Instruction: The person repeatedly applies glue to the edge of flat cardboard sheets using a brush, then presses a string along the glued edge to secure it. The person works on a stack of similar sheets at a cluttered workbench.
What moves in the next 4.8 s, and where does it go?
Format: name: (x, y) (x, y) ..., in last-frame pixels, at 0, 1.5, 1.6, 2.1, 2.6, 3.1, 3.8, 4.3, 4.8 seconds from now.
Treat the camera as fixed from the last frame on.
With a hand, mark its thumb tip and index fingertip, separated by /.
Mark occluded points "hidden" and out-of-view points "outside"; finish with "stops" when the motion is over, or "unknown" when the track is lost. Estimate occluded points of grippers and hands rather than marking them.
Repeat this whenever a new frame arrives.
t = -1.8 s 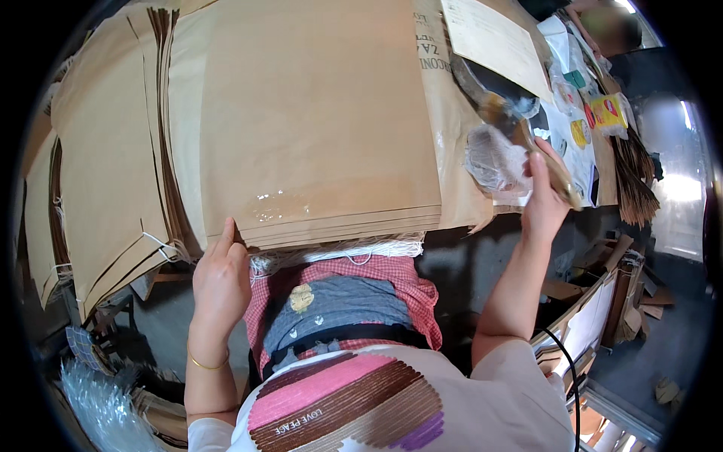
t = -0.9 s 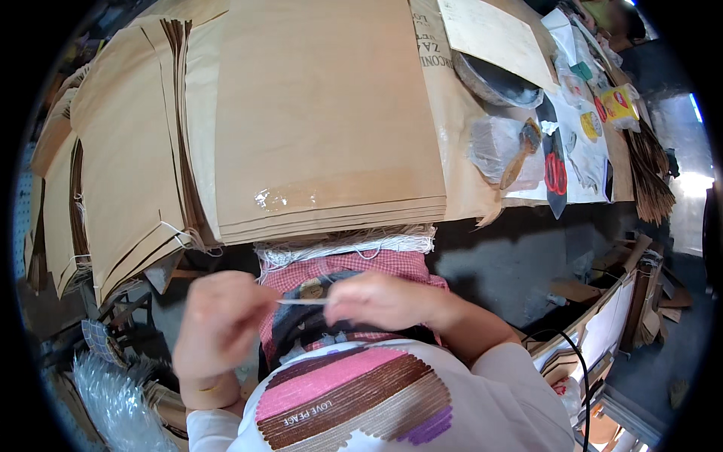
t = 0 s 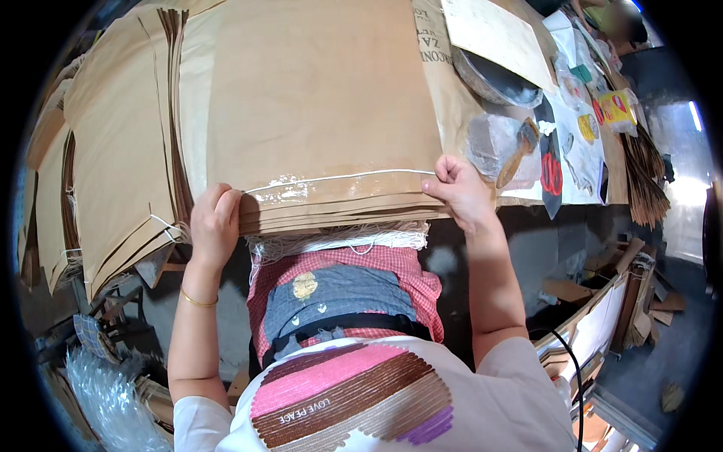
wooden-handled glue brush: (517, 154) (517, 154) (517, 154) (517, 154) (517, 154) (517, 154) (517, 154) (306, 173) (412, 167)
brown kraft paper sheet: (321, 96) (310, 66) (312, 72) (312, 64) (134, 138) (116, 151) stops
white string: (337, 176) (435, 167) (432, 173) (351, 172) (250, 179) (164, 224) stops
left hand: (236, 202)/(240, 188) (224, 193)/(208, 171) (231, 195)/(213, 172) (229, 200)/(207, 179) (115, 285)/(122, 284) (83, 272)/(79, 271) (300, 254)/(300, 249) (256, 258)/(252, 245) (251, 243)/(248, 239)
right hand: (421, 185)/(432, 178) (457, 167)/(454, 151) (452, 168)/(457, 152) (470, 175)/(469, 149) (294, 169)/(291, 148) (307, 227)/(298, 218) (526, 180)/(523, 158) (287, 168)/(289, 168) (397, 157)/(411, 166)

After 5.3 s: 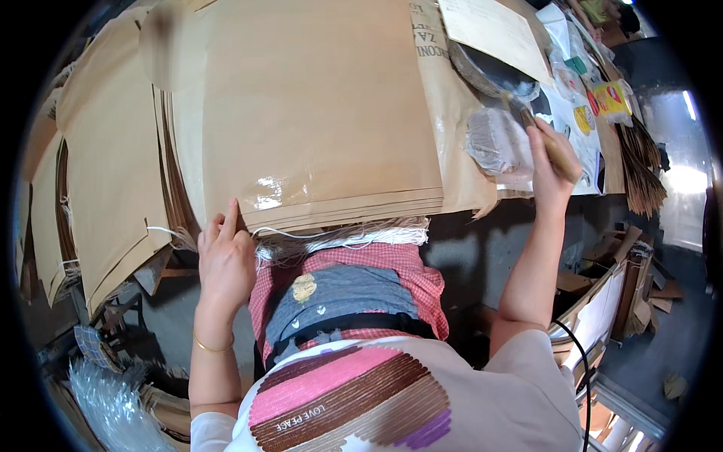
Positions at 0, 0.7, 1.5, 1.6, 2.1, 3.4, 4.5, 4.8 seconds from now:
wooden-handled glue brush: (544, 138) (523, 152) (523, 152) (523, 152) (523, 152) (523, 152) (526, 153) (559, 107)
brown kraft paper sheet: (316, 96) (316, 96) (316, 96) (316, 96) (307, 79) (251, 74) (109, 151) (109, 151)
white string: (282, 233) (321, 208) (333, 179) (343, 178) (320, 170) (392, 200) (164, 230) (164, 230)
left hand: (244, 245)/(240, 246) (204, 228)/(208, 224) (230, 203)/(234, 192) (237, 211)/(249, 193) (243, 191)/(234, 187) (176, 252)/(176, 252) (261, 256)/(223, 193) (191, 250)/(147, 223)
right hand: (529, 134)/(531, 125) (445, 199)/(436, 191) (421, 181)/(440, 178) (423, 171)/(438, 168) (405, 160)/(411, 158) (412, 163)/(408, 149) (531, 181)/(525, 157) (562, 103)/(561, 107)

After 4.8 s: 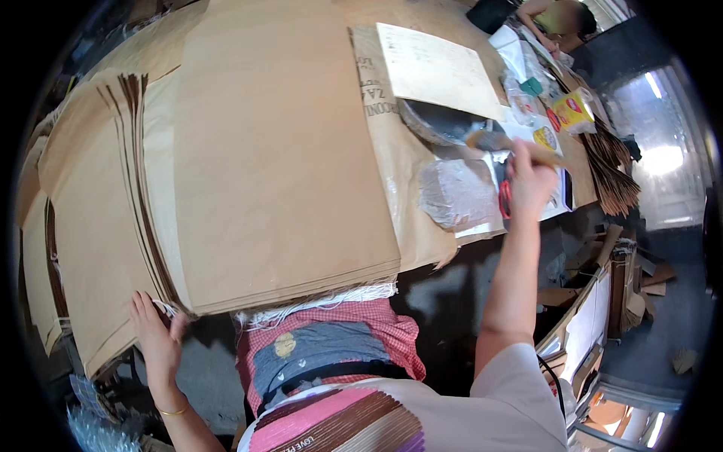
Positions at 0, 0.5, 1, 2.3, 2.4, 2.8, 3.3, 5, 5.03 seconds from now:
wooden-handled glue brush: (511, 147) (493, 125) (469, 145) (372, 231) (402, 225) (480, 205) stops
white string: hidden hidden hidden hidden hidden (275, 359) (304, 276) (383, 250) (389, 252)
left hand: (180, 315)/(137, 290) (225, 338)/(218, 330) (253, 332)/(253, 323) (229, 325)/(226, 322) (228, 327)/(225, 325) (258, 372)/(259, 378) (200, 295)/(200, 293) (279, 300)/(227, 255) (271, 300)/(213, 256)
right hand: (514, 141)/(513, 145) (491, 108)/(495, 123) (478, 133)/(477, 146) (368, 229)/(381, 231) (406, 212)/(406, 215) (429, 254)/(422, 233) (404, 254)/(398, 249) (331, 273)/(339, 227) (344, 265)/(358, 220)

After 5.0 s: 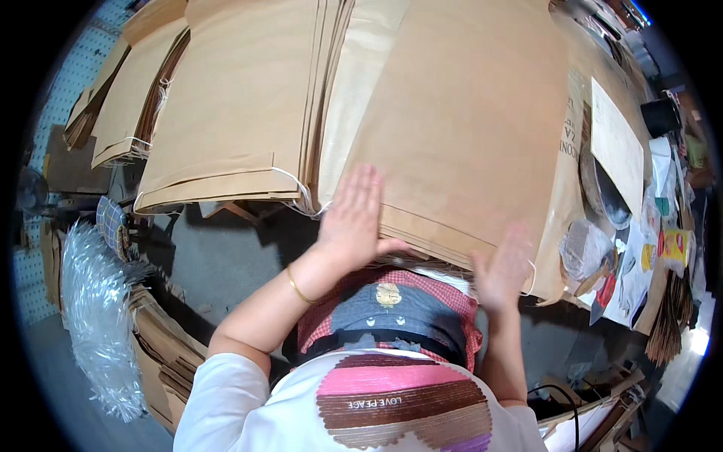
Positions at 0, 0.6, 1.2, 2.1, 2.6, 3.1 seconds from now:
brown kraft paper sheet: (460, 127) (477, 123) (487, 82) (228, 73) (252, 78) (252, 78)
white string: (532, 268) (385, 225) (357, 201) (313, 163) (300, 175) (300, 175)
left hand: (406, 246)/(374, 173) (384, 204)/(385, 200) (379, 185)/(371, 192) (145, 168)/(145, 176) (374, 259)/(384, 205) (364, 227)/(382, 179)
right hand: (478, 254)/(515, 225) (562, 276)/(561, 255) (553, 237)/(554, 227) (321, 139)/(319, 125) (559, 258)/(559, 245) (590, 289)/(597, 269)

